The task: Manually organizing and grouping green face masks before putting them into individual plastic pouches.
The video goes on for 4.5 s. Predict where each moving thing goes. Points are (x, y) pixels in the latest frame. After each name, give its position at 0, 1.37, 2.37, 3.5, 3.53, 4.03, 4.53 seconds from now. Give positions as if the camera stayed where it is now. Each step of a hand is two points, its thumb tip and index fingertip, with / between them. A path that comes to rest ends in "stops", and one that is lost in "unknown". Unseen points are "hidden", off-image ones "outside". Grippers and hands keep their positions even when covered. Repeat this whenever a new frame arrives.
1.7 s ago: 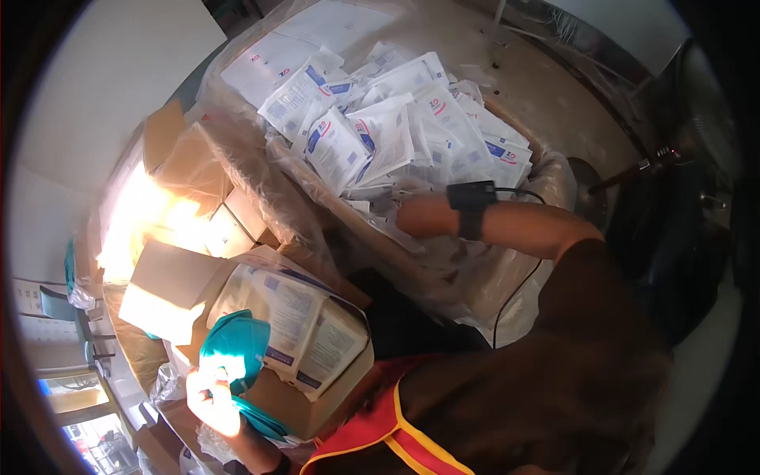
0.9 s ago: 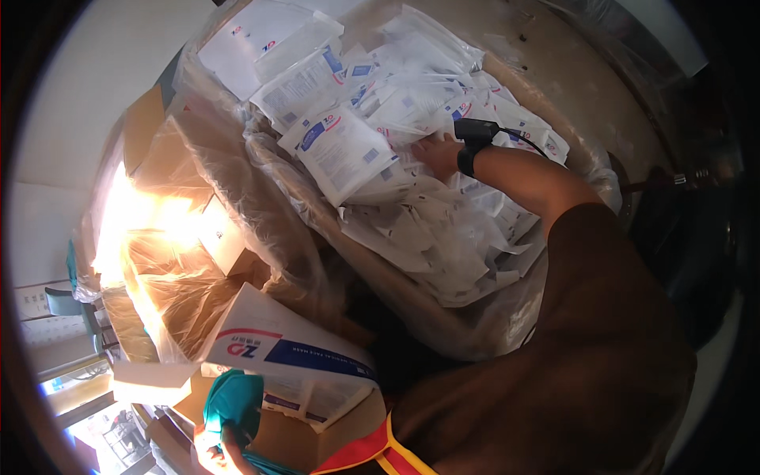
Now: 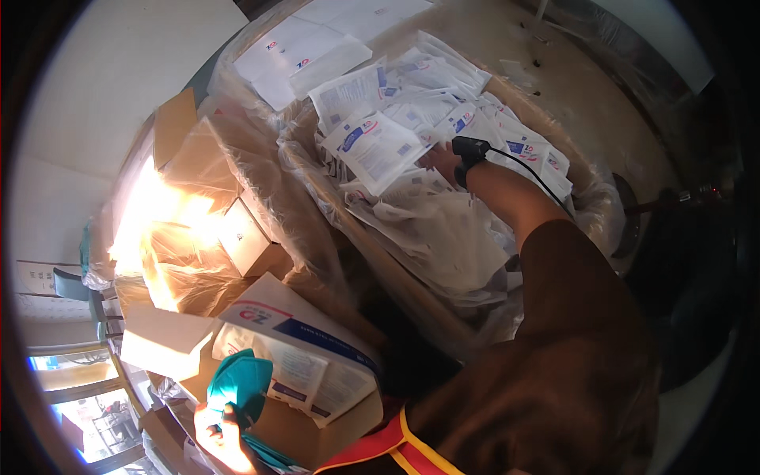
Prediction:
stack of teal face masks: hidden (221, 434) outside outside outside outside outside
right hand: (437, 187)/(425, 158) (399, 374)/(376, 352) (248, 460)/(224, 453) outside outside/(185, 473) outside outside/(225, 468)

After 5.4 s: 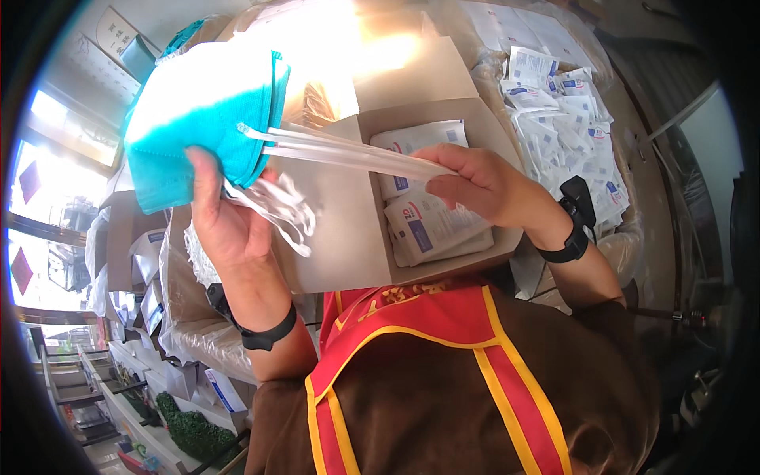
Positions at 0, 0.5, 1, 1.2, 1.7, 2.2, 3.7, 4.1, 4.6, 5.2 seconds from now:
stack of teal face masks: (204, 125) (209, 149) (298, 262) (408, 276) (417, 277) (390, 302) (408, 311) (396, 303) (343, 280) (372, 276)
left hand: (184, 156)/(218, 116) (176, 191)/(198, 136) (342, 295)/(376, 271) (374, 275)/(394, 239) (373, 276)/(395, 250) (360, 292)/(361, 252) (370, 293)/(406, 280) (358, 289)/(384, 264) (317, 274)/(316, 245) (335, 273)/(369, 254)
right hand: (433, 191)/(416, 186) (433, 212)/(431, 223) (431, 216)/(439, 219) (429, 220)/(430, 212) (447, 225)/(447, 219) (480, 269)/(490, 255) (427, 271)/(409, 249) (434, 256)/(447, 266) (543, 273)/(551, 267) (471, 182)/(470, 196)

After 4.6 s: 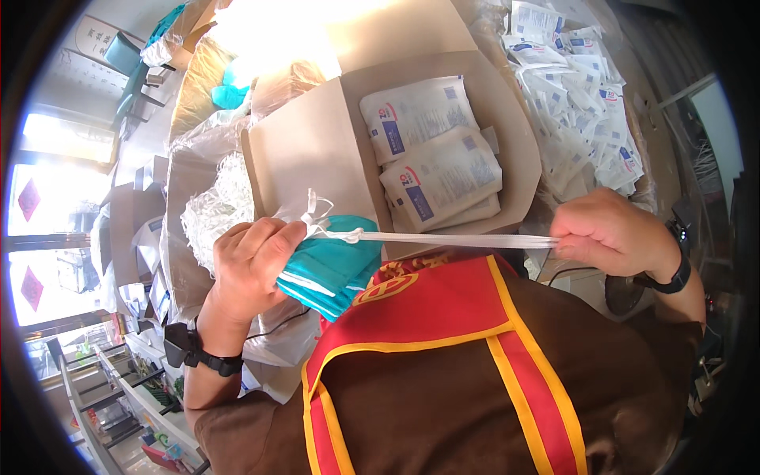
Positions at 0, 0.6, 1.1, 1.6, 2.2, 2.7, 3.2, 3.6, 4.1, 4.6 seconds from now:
stack of teal face masks: (332, 264) (362, 259) (364, 253) (240, 144) (199, 65) (157, 73) (174, 119) (146, 136) (133, 112) (260, 169)
left hand: (305, 258)/(299, 228) (322, 257)/(356, 237) (328, 253)/(352, 230) (222, 169)/(239, 126) (197, 106)/(245, 77) (151, 117)/(183, 87) (165, 186)/(175, 95) (177, 136)/(219, 119) (163, 110)/(201, 120) (242, 184)/(229, 125)
right hand: (558, 255)/(567, 247) (473, 148)/(473, 164) (436, 178)/(437, 173) (425, 130)/(405, 154) (367, 169)/(374, 230) (398, 215)/(401, 242) (428, 231)/(438, 238) (384, 150)/(388, 169) (361, 191)/(357, 208) (425, 200)/(441, 216)

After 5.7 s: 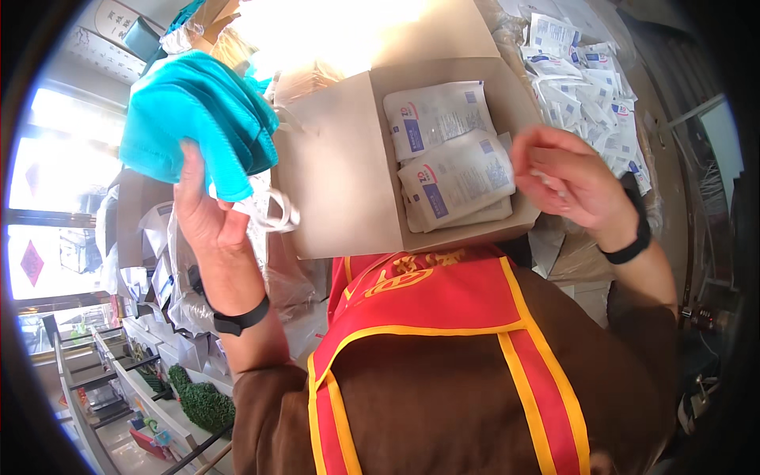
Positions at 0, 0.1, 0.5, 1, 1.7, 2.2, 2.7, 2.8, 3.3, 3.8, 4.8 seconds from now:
stack of teal face masks: (199, 121) (201, 112) (227, 73) (217, 61) (257, 73) (197, 84) (300, 164) (368, 237) (310, 206) (278, 163) (393, 213)
left hand: (188, 145)/(207, 116) (187, 140)/(207, 109) (210, 123)/(246, 77) (224, 94)/(253, 54) (246, 84)/(297, 72) (192, 109)/(225, 77) (276, 169)/(276, 126) (343, 232)/(336, 182) (287, 197)/(279, 175) (270, 163)/(259, 149) (365, 187)/(352, 165)
right hand: (533, 150)/(531, 171) (505, 139)/(505, 167) (398, 91)/(376, 125) (379, 174)/(386, 229) (370, 169)/(350, 161) (413, 197)/(412, 195) (440, 191)/(441, 206) (447, 190)/(447, 207) (531, 255)/(534, 273) (637, 256)/(630, 264) (489, 205)/(477, 133)

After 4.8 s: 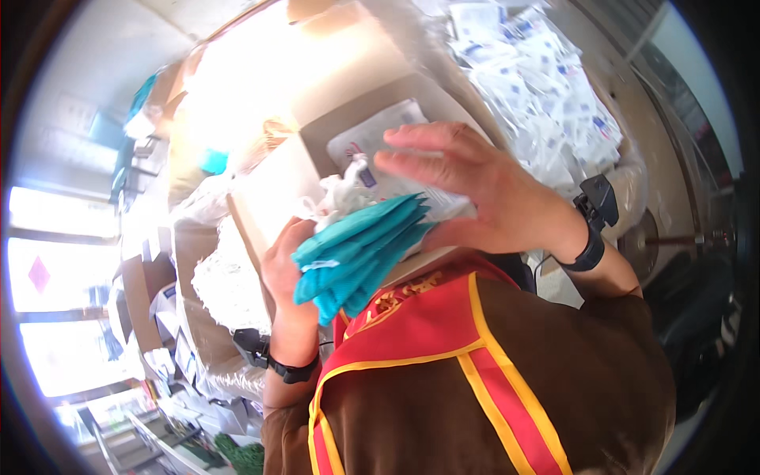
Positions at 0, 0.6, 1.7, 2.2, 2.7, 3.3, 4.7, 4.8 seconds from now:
stack of teal face masks: (356, 253) (342, 206) (360, 99) (334, 148) (344, 185) (375, 338) (317, 202) (322, 205)
bunch of white elastic straps: hidden hidden (366, 186) (358, 225) (372, 226) (458, 356) (362, 213) (355, 217)
left hand: (323, 238)/(308, 220) (339, 217)/(327, 187) (304, 202)/(291, 160) (306, 188)/(309, 145) (329, 218)/(316, 195) (345, 382)/(332, 390) (311, 228)/(297, 204) (332, 236)/(316, 205)
right hand: (430, 228)/(387, 168) (398, 208)/(366, 111) (391, 79)/(363, 60) (390, 179)/(364, 175) (387, 255)/(379, 258) (505, 366)/(520, 335) (363, 264)/(342, 249) (356, 257)/(334, 244)

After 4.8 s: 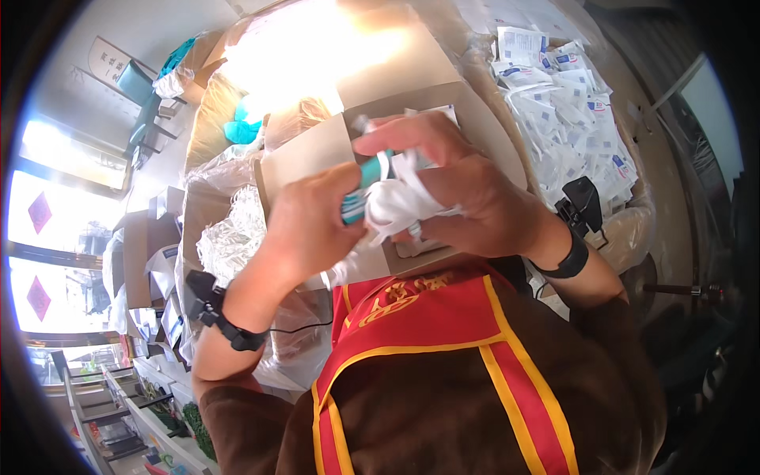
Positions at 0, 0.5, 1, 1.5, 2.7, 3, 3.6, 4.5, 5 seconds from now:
stack of teal face masks: (362, 188) (346, 305) (378, 170) (412, 177) (395, 334) (305, 206) (334, 160) (319, 194) (313, 209)
bunch of white elastic straps: (398, 202) (582, 296) (435, 229) (397, 257) (520, 373) (508, 198) (440, 152) (414, 211) (521, 167)
left hand: (365, 219)/(357, 186) (295, 326)/(294, 310) (387, 209)/(354, 185) (374, 186)/(388, 174) (320, 344)/(326, 334) (270, 242)/(272, 216) (295, 182)/(357, 135) (382, 272)/(396, 238) (283, 248)/(275, 229)
right hand: (399, 235)/(382, 218) (590, 293)/(572, 262) (409, 191)/(390, 157) (431, 138)/(406, 148) (548, 406)/(541, 381) (505, 191)/(499, 191) (450, 113)/(422, 136) (416, 266)/(384, 245) (530, 157)/(507, 147)

